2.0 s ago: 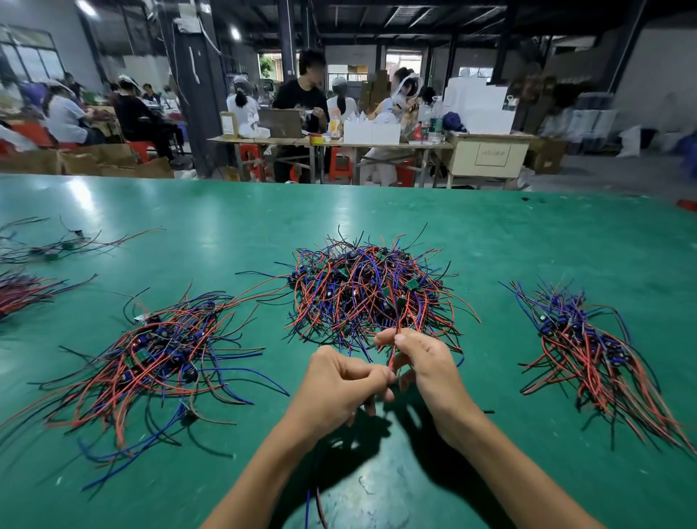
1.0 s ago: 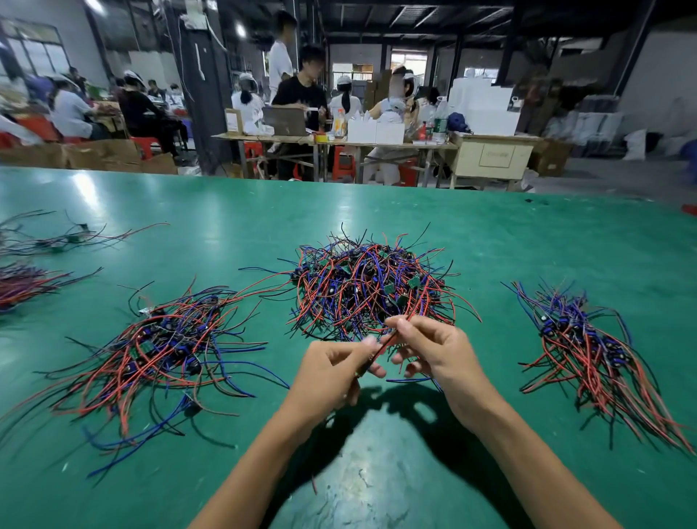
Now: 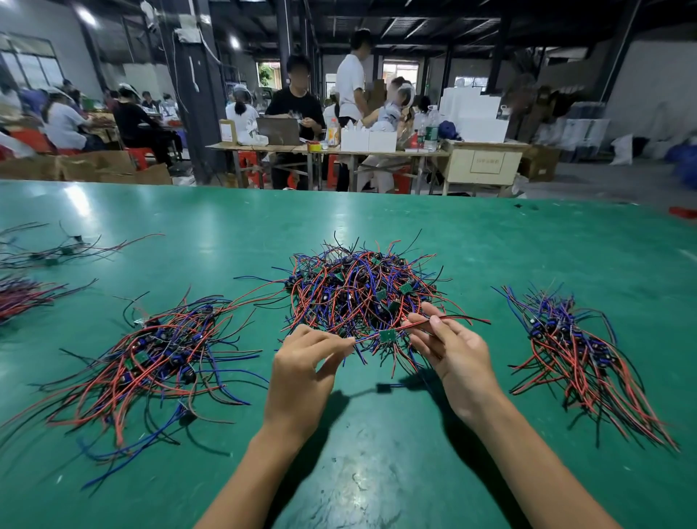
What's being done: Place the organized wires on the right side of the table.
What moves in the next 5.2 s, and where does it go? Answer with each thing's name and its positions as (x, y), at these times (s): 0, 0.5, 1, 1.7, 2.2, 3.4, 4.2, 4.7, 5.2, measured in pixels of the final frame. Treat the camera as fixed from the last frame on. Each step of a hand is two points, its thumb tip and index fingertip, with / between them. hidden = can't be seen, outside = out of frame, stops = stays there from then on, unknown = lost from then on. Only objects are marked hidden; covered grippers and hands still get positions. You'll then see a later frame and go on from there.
small circuit board with colored wires: (388, 336) (404, 326) (396, 341) hidden hidden hidden hidden hidden hidden
small circuit board with colored wires: hidden (417, 348) (417, 348) (417, 348) (417, 350) (354, 350) (384, 363) (367, 361) (330, 336)
left hand: (344, 352)/(350, 340) (350, 347)/(350, 340) (343, 340)/(341, 334) (313, 343)/(318, 334) (392, 386)/(391, 378) (366, 347)/(368, 339) (384, 357)/(398, 371) (363, 346)/(372, 348) (324, 322)/(335, 321)
right hand: (432, 317)/(421, 306) (448, 310)/(439, 303) (405, 333)/(399, 322) (493, 306)/(499, 293) (416, 387)/(433, 379) (375, 388)/(382, 372) (404, 341)/(425, 314) (375, 368)/(380, 395) (366, 374)/(359, 395)

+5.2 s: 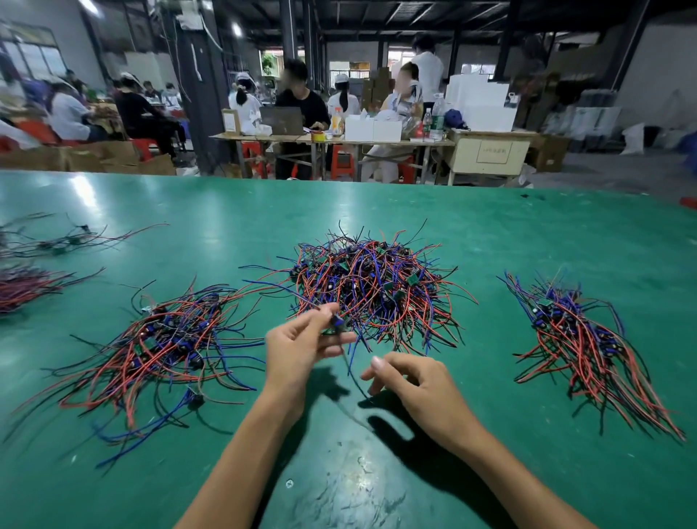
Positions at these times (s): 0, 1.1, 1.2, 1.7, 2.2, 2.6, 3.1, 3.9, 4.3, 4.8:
small circuit board with colored wires: (337, 323) (194, 322) (194, 322) (194, 322) (194, 322) (194, 322) (194, 322) hidden hidden hidden
small circuit board with colored wires: hidden hidden hidden hidden (375, 344) (373, 340) (375, 343) (162, 298) hidden hidden
small circuit board with colored wires: hidden hidden hidden hidden hidden hidden hidden (378, 351) (374, 339) (300, 289)
left hand: (330, 310)/(341, 309) (356, 338)/(370, 323) (313, 299)/(316, 280) (320, 322)/(314, 297) (364, 327)/(367, 327) (355, 362)/(361, 335) (375, 332)/(378, 332) (186, 302)/(177, 302) (370, 330)/(370, 325) (305, 297)/(305, 294)
right hand: (372, 361)/(365, 381) (414, 329)/(421, 306) (416, 325)/(425, 303) (432, 342)/(429, 341) (374, 368)/(374, 368) (396, 354)/(400, 349) (378, 360)/(378, 368) (376, 370)/(385, 360) (399, 346)/(397, 344) (418, 333)/(416, 312)

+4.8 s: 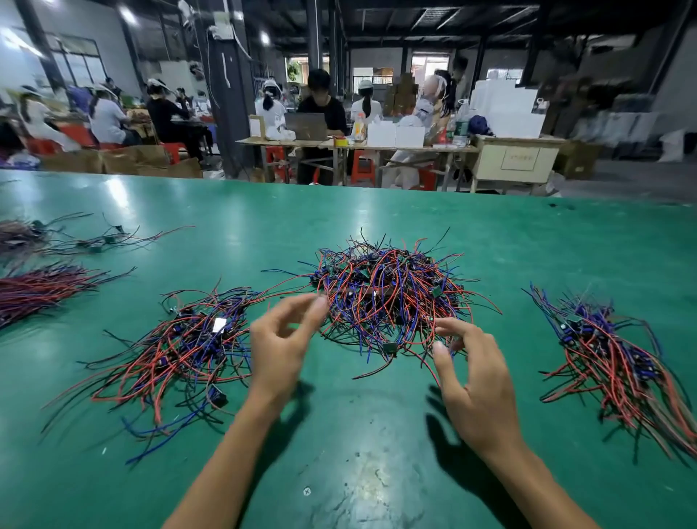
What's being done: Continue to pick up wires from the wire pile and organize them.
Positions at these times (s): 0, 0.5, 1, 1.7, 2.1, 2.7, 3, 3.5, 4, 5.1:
small circuit board with colored wires: (390, 349) (397, 351) (400, 367) (223, 347) hidden hidden hidden hidden hidden hidden
small circuit board with colored wires: hidden hidden hidden (414, 355) (410, 353) (404, 356) (370, 346) (370, 343) (256, 310) hidden
small circuit board with colored wires: hidden hidden hidden hidden hidden hidden hidden (442, 411) (449, 379) (405, 345)
left hand: (327, 305)/(326, 301) (272, 326)/(217, 307) (385, 373)/(390, 362) (276, 331)/(250, 328) (272, 328)/(266, 316) (394, 354)/(396, 355) (368, 342)/(386, 350) (369, 340)/(381, 346) (281, 300)/(283, 294) (377, 333)/(382, 346)
right hand: (440, 346)/(438, 324) (393, 363)/(393, 353) (399, 370)/(402, 358) (409, 375)/(407, 338) (403, 368)/(406, 337) (412, 357)/(415, 359) (416, 356)/(414, 363) (401, 374)/(398, 363) (426, 377)/(429, 379) (444, 345)/(428, 381)

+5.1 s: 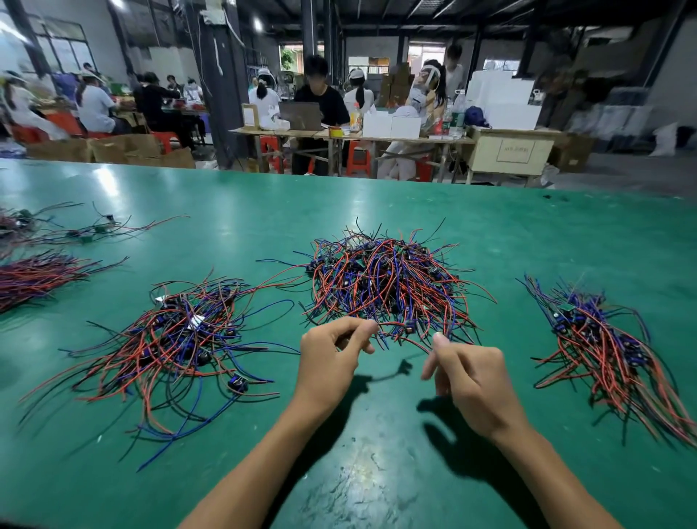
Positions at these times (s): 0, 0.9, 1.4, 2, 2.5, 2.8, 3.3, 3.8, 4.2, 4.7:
small circuit board with colored wires: (401, 332) (424, 357) (415, 364) (414, 344) (189, 329) hidden hidden hidden hidden hidden
small circuit board with colored wires: hidden hidden hidden hidden (439, 346) (447, 356) (419, 323) (258, 294) (333, 314) (397, 361)
left hand: (373, 321)/(378, 333) (408, 355)/(420, 360) (411, 348)/(425, 362) (396, 344)/(412, 348) (235, 326)/(211, 324) (331, 310)/(332, 300) (375, 337)/(375, 342) (255, 285)/(274, 274) (339, 311)/(359, 322) (391, 370)/(397, 376)
right hand: (439, 332)/(423, 368) (426, 337)/(420, 344) (416, 343)/(405, 343) (435, 326)/(422, 324) (424, 352)/(427, 346) (435, 354)/(441, 356) (444, 309)/(452, 304) (467, 287)/(464, 292) (339, 374)/(354, 379) (410, 311)/(398, 317)

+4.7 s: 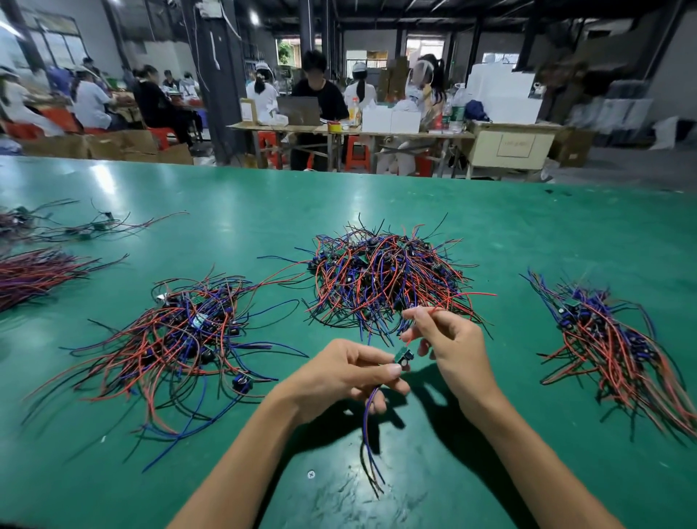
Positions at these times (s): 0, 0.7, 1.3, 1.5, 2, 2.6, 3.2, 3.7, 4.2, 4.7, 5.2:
small circuit board with colored wires: (403, 358) (248, 300) (251, 326) (252, 335) hidden hidden hidden hidden hidden hidden hidden
small circuit board with colored wires: hidden hidden (368, 319) (368, 322) (365, 321) (356, 320) (367, 332) (321, 289) (218, 297) hidden hidden
small circuit board with colored wires: hidden hidden hidden hidden hidden hidden hidden hidden hidden (389, 314) (417, 306)
small circuit board with colored wires: hidden hidden hidden hidden hidden hidden hidden hidden hidden (376, 321) (399, 364)
left hand: (398, 368)/(404, 374) (258, 300)/(248, 262) (221, 274)/(281, 259) (323, 306)/(325, 290) (274, 326)/(273, 318) (261, 334)/(267, 311) (354, 314)/(365, 335) (322, 289)/(323, 286) (252, 293)/(240, 287) (373, 325)/(377, 293) (398, 339)/(404, 331)
right hand: (417, 308)/(404, 314) (391, 339)/(398, 341) (352, 312)/(365, 305) (359, 314)/(361, 310) (354, 313)/(363, 312) (345, 316)/(354, 304) (364, 340)/(373, 332) (383, 348)/(380, 334) (394, 328)/(397, 333) (403, 318)/(404, 322) (458, 290)/(438, 300)

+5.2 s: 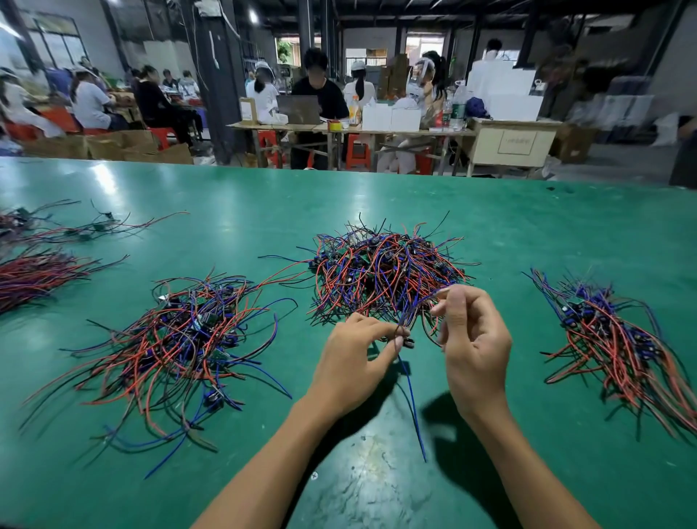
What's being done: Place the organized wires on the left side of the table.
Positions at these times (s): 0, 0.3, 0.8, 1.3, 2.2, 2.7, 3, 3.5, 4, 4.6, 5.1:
small circuit board with colored wires: (419, 305) (399, 326) (443, 308) (436, 308) (400, 329) (399, 326) (400, 329) (399, 332) (398, 334) (405, 352) (396, 352)
left hand: (401, 338)/(407, 330) (385, 318)/(397, 319) (349, 301)/(395, 332) (406, 388)/(422, 310) (389, 323)/(393, 318) (387, 321)/(388, 305) (398, 336)/(401, 326) (397, 337)/(400, 337) (397, 336)/(404, 342) (409, 351)/(414, 361) (409, 340)/(419, 346)
right hand: (462, 289)/(441, 299) (394, 336)/(390, 315) (447, 301)/(441, 292) (437, 301)/(429, 296) (421, 313)/(419, 318) (406, 320)/(405, 311) (405, 331)/(402, 311) (402, 329)/(409, 313) (404, 323)/(391, 323) (446, 316)/(426, 312) (487, 293)/(447, 290)

